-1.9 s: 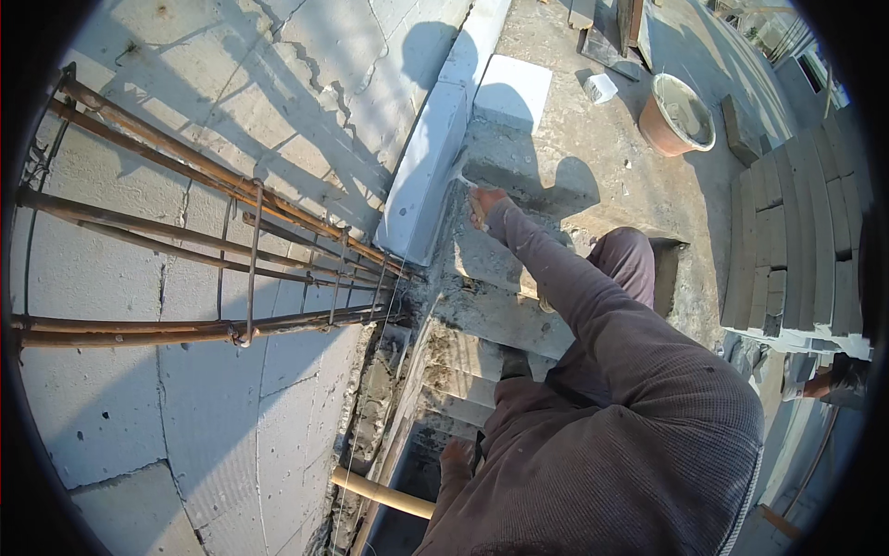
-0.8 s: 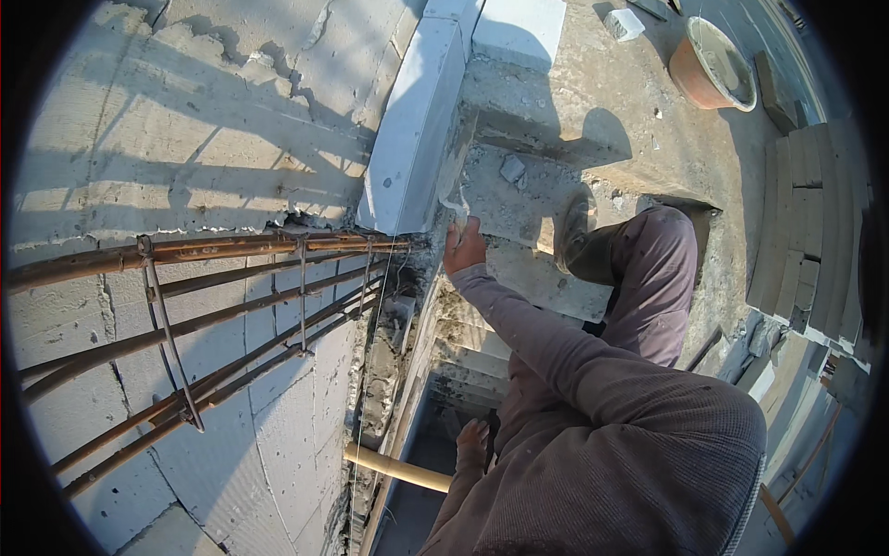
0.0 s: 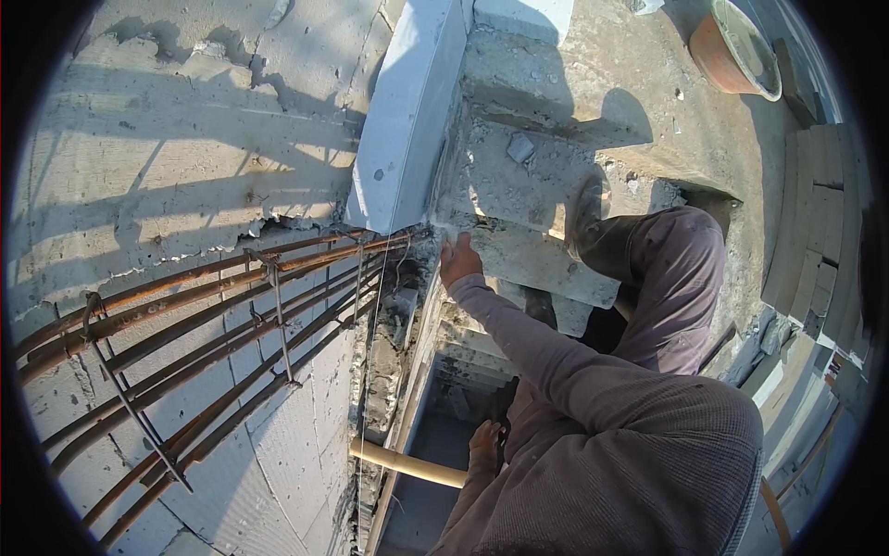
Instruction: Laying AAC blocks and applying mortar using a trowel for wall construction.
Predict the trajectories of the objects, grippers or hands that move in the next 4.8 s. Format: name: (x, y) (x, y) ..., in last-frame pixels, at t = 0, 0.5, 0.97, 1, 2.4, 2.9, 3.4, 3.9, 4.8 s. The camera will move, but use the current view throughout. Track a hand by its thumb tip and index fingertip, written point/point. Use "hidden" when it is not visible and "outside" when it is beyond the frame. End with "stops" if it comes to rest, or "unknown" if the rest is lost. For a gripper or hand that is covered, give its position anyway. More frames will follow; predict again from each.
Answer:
metal mason's trowel: (444, 215) (443, 231) (441, 230) (434, 229) (464, 173) (435, 154) (439, 132) (536, 67) (481, 41)
left hand: (497, 435)/(494, 424) (495, 434)/(489, 423) (490, 423)/(491, 418) (490, 425)/(489, 419) (491, 417)/(493, 412) (497, 411)/(493, 406) (495, 381)/(489, 373) (405, 100)/(392, 68) (405, 57)/(378, 65)
right hand: (449, 248)/(463, 235) (440, 275)/(455, 262) (445, 259)/(457, 249) (441, 259)/(453, 249) (465, 200)/(481, 196) (447, 199)/(465, 185) (466, 175)/(470, 195) (547, 116)/(540, 133) (490, 78)/(486, 95)

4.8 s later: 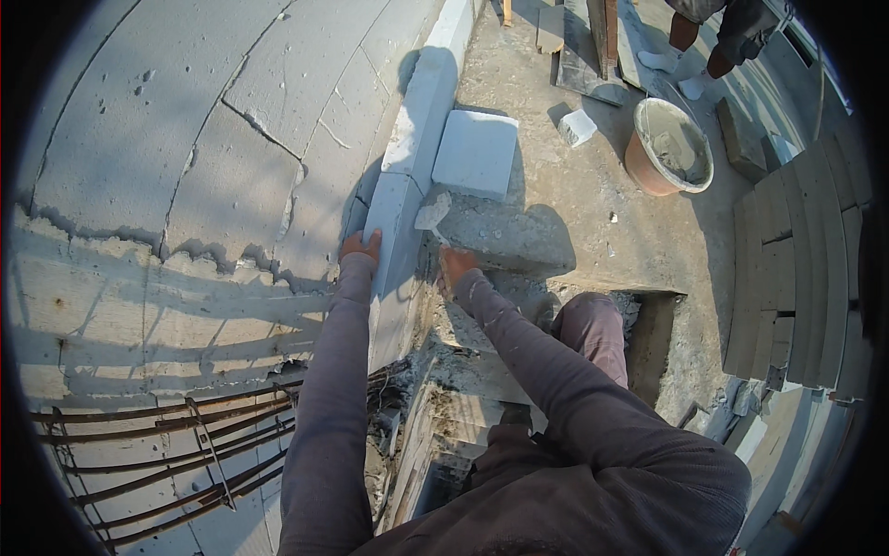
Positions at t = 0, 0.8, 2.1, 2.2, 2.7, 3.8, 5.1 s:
metal mason's trowel: (433, 218) (664, 222) (669, 291) (695, 265) (712, 150) (704, 142) hidden
left hand: (380, 230)/(362, 232) (373, 232)/(357, 230) (492, 406)/(490, 404) (472, 433)/(470, 433) (463, 410)/(459, 410) (639, 76)/(622, 77) (804, 491)/(804, 486)
right hand: (443, 246)/(441, 260) (658, 278)/(647, 278) (638, 316)/(632, 320) (668, 312)/(665, 311) (734, 171)/(734, 179) (709, 195)/(723, 185) (567, 450)/(558, 449)

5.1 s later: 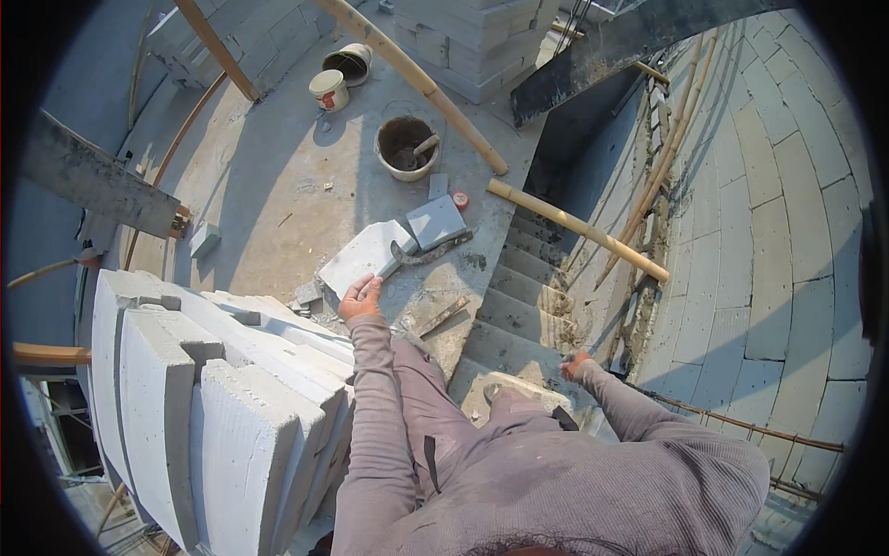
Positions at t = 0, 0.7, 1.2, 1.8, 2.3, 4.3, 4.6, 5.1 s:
left hand: (379, 279)/(372, 275) (287, 256)/(288, 259) (245, 238)/(259, 253) (239, 103)/(245, 111) (313, 45)/(323, 52) (414, 32)/(414, 46) (309, 88)/(306, 101) (255, 91)/(255, 96)
right hand: (562, 369)/(565, 367) (554, 302)/(562, 304) (487, 131)/(492, 140) (408, 215)/(405, 221) (410, 161)/(410, 172) (535, 180)/(534, 192) outside (437, 85)/(440, 87)

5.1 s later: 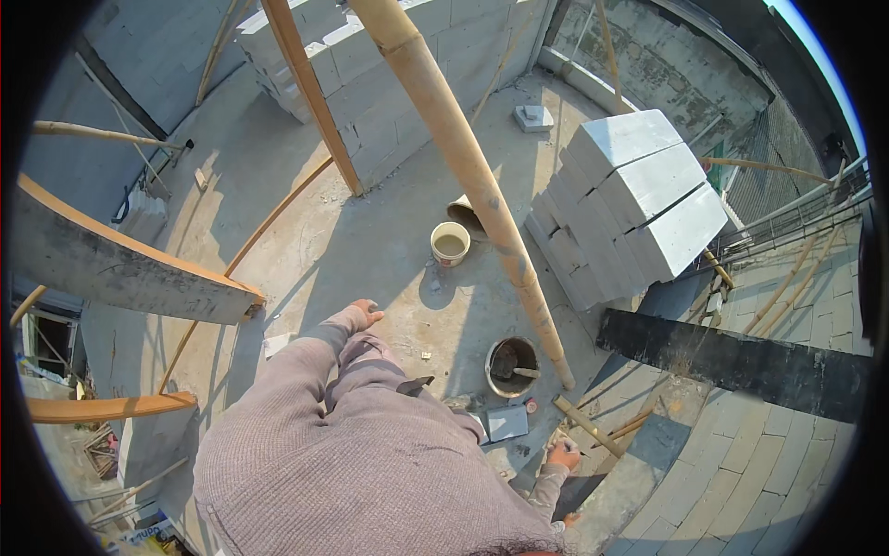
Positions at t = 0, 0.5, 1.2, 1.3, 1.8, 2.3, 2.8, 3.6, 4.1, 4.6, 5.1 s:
long cement-stained board with wooden battens: (642, 470) (642, 470) (642, 470) (642, 470) (642, 470) (642, 470) (642, 470) (702, 352) (727, 344) stops
left hand: (382, 315)/(374, 305) (284, 281)/(284, 281) (419, 122)/(419, 126) (439, 101)/(438, 105) (564, 71)/(561, 75) (656, 104)/(652, 108) (702, 143)/(699, 146) (694, 135)/(688, 136) (706, 158)/(700, 158) (711, 163)/(705, 163) (711, 165)/(704, 164)
right hand: (559, 439)/(560, 440) (411, 232)/(417, 234) (485, 170)/(488, 178) (504, 136)/(508, 144) (605, 100)/(606, 109) (691, 116)/(689, 122) (723, 212)/(722, 217) (695, 324)/(693, 329) (718, 316)/(715, 321) stops

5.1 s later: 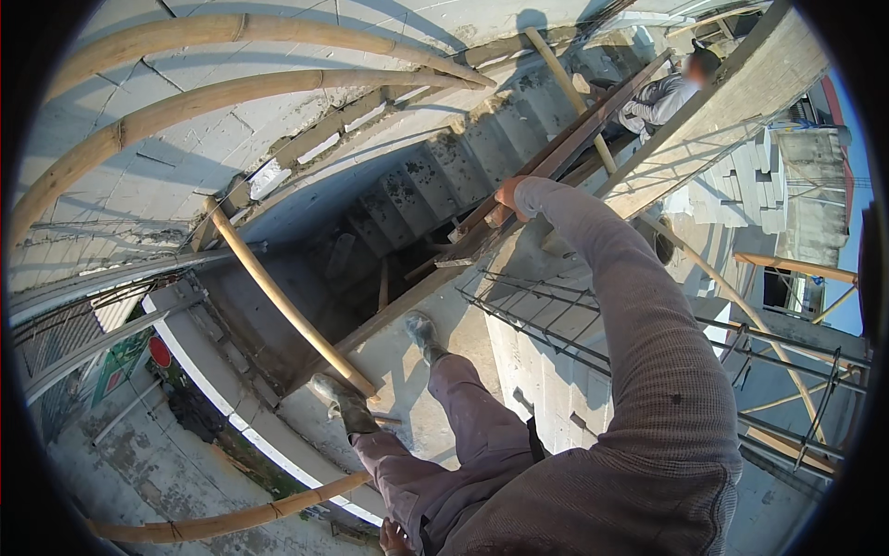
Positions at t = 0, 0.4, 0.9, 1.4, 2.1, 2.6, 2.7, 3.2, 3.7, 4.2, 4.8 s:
long cement-stained board with wooden battens: (572, 146) (565, 148) (533, 169) (453, 219) (357, 269) (328, 277) (325, 279) (323, 269) (321, 263) (336, 241) (324, 235)
left hand: (375, 512)/(377, 507) (378, 517)/(382, 512) (393, 517)/(394, 512) (396, 465)/(369, 460) unknown
right hand: (526, 212)/(512, 204) (522, 217)/(509, 208) (499, 226)/(483, 216) (384, 313)/(368, 291) (267, 366)/(261, 347) (238, 363)/(236, 349) (238, 365)/(236, 351) (240, 350)/(237, 335) (237, 342)/(234, 329) (230, 330)/(228, 314) (220, 304)/(216, 282)

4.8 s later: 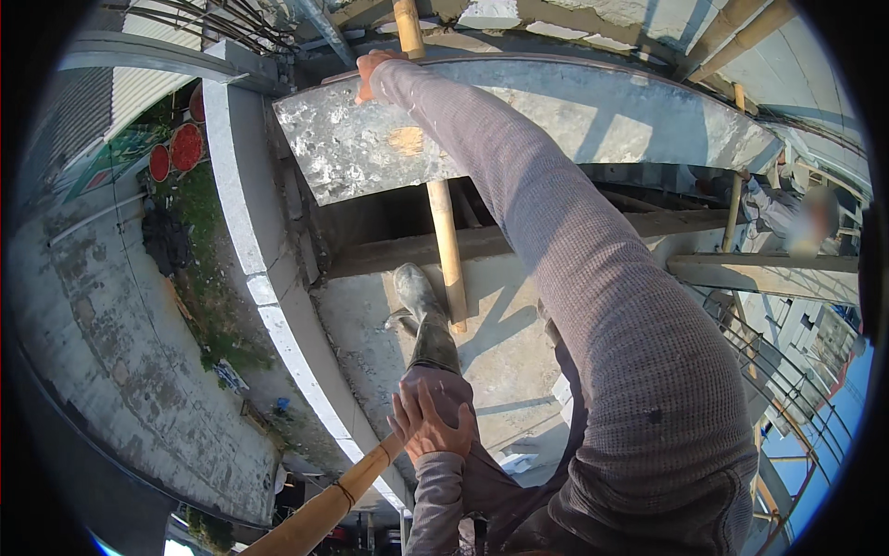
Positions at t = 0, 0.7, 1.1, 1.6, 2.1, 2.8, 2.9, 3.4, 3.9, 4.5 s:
long cement-stained board with wooden battens: (549, 114) (552, 112) (530, 109) (583, 112) (580, 105) (582, 101) (581, 101) (574, 96) (581, 104) (580, 107)
left hand: (460, 410)/(421, 382) (350, 227)/(355, 248) (337, 173)/(345, 172) (340, 156)/(350, 145) (330, 169)/(340, 157) stops
right hand: (360, 100)/(368, 69) (587, 173)/(601, 192) (629, 154)/(611, 162) (613, 145)/(613, 139) (609, 138)/(604, 134) stops

